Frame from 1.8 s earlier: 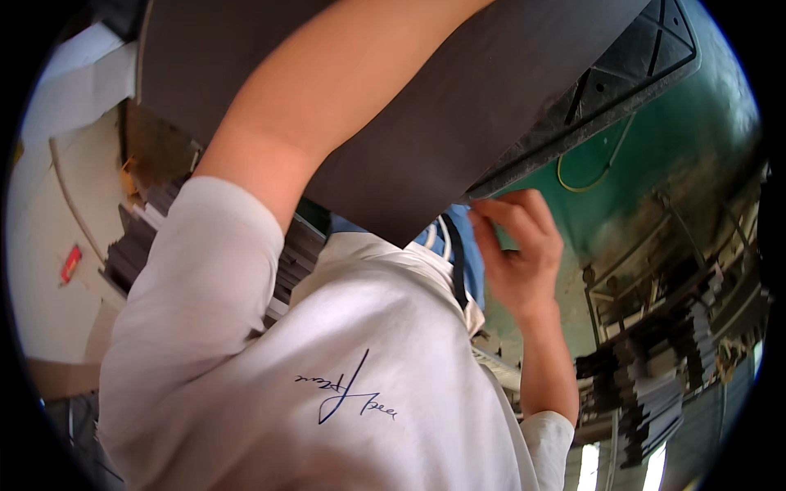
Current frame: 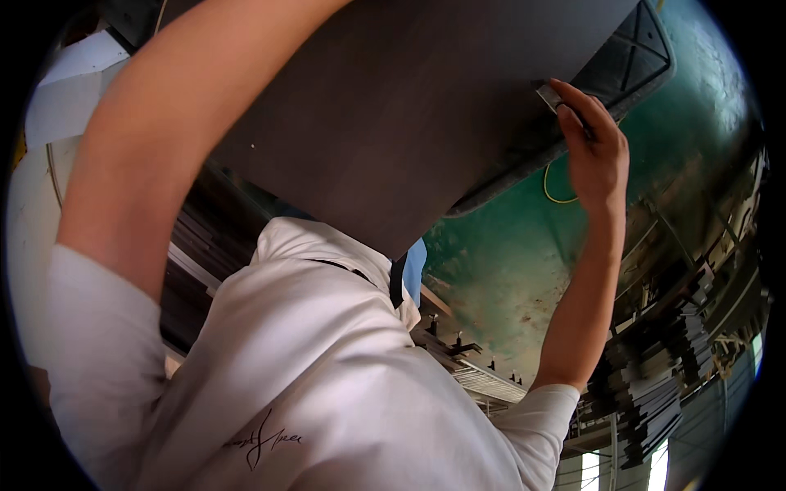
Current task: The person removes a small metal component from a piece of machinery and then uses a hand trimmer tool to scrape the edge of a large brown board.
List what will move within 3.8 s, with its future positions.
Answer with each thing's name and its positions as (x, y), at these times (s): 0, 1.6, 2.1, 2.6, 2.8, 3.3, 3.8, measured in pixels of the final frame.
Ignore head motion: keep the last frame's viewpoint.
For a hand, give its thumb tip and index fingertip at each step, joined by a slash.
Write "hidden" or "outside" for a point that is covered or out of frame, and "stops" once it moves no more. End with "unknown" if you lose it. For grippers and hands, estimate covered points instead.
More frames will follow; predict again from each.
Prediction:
small metal scraper blade: (553, 99) (544, 90) (475, 178) (526, 211) (525, 215) (521, 217) (519, 233)
right hand: (565, 107)/(557, 83) (554, 115)/(551, 100) (503, 194)/(491, 175) (529, 218)/(534, 195) (527, 222)/(534, 200) (530, 217)/(524, 200) (532, 208)/(519, 211)

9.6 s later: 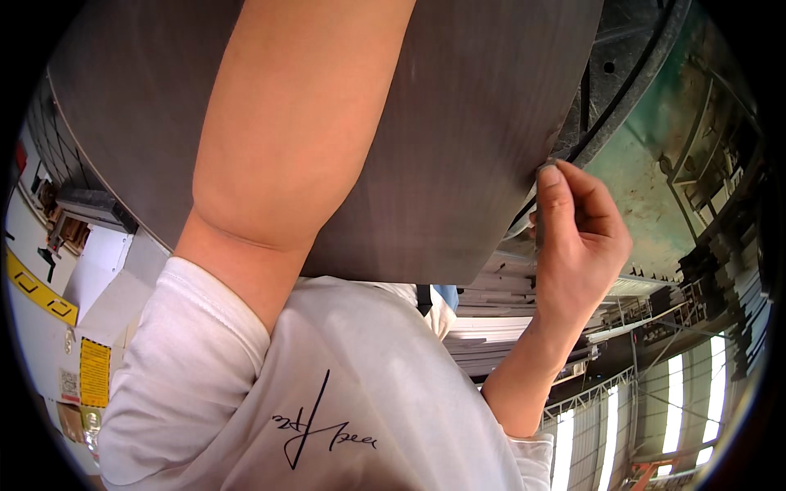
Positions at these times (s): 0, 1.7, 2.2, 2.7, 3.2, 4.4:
small metal scraper blade: (544, 172) (487, 154) (508, 244) (514, 280) hidden outside
right hand: (554, 167)/(553, 167) (509, 171)/(504, 166) (559, 49)/(532, 28) (509, 283)/(513, 278) (610, 227)/(613, 219) (680, 2)/outside

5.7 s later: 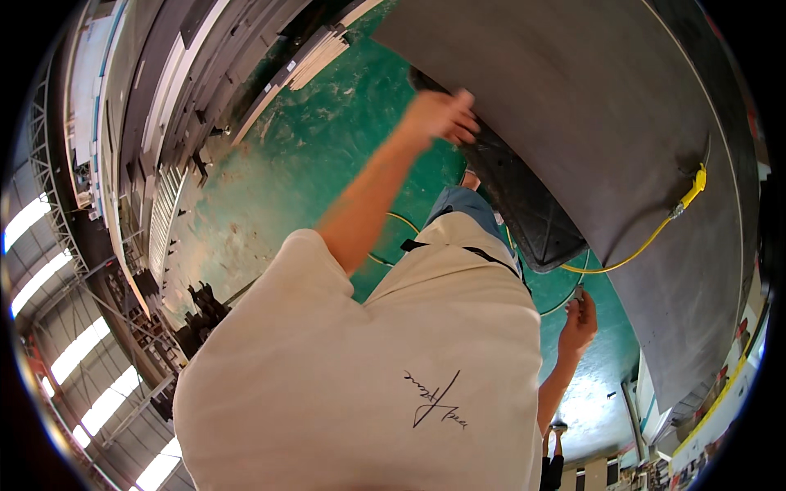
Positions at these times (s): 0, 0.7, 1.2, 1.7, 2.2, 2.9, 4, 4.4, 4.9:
small metal scraper blade: (577, 295) (576, 285) (579, 282) (578, 282) (612, 233) (578, 270) (576, 231) (533, 202) (531, 199)
left hand: (467, 92)/(466, 114) (511, 137)/(506, 160) (412, 64)/(416, 84) (397, 23)/(397, 30) (604, 250)/(594, 239) (588, 283)/(574, 283) (406, 140)/(394, 138) (399, 47)/(394, 56) (398, 38)/(395, 44)
right hand: (575, 300)/(582, 289) (572, 292)/(579, 280) (576, 291)/(582, 279) (575, 291)/(581, 283) (606, 252)/(613, 232) (627, 271)/(625, 255) (580, 224)/(571, 226) (539, 199)/(529, 198) (533, 198)/(523, 201)

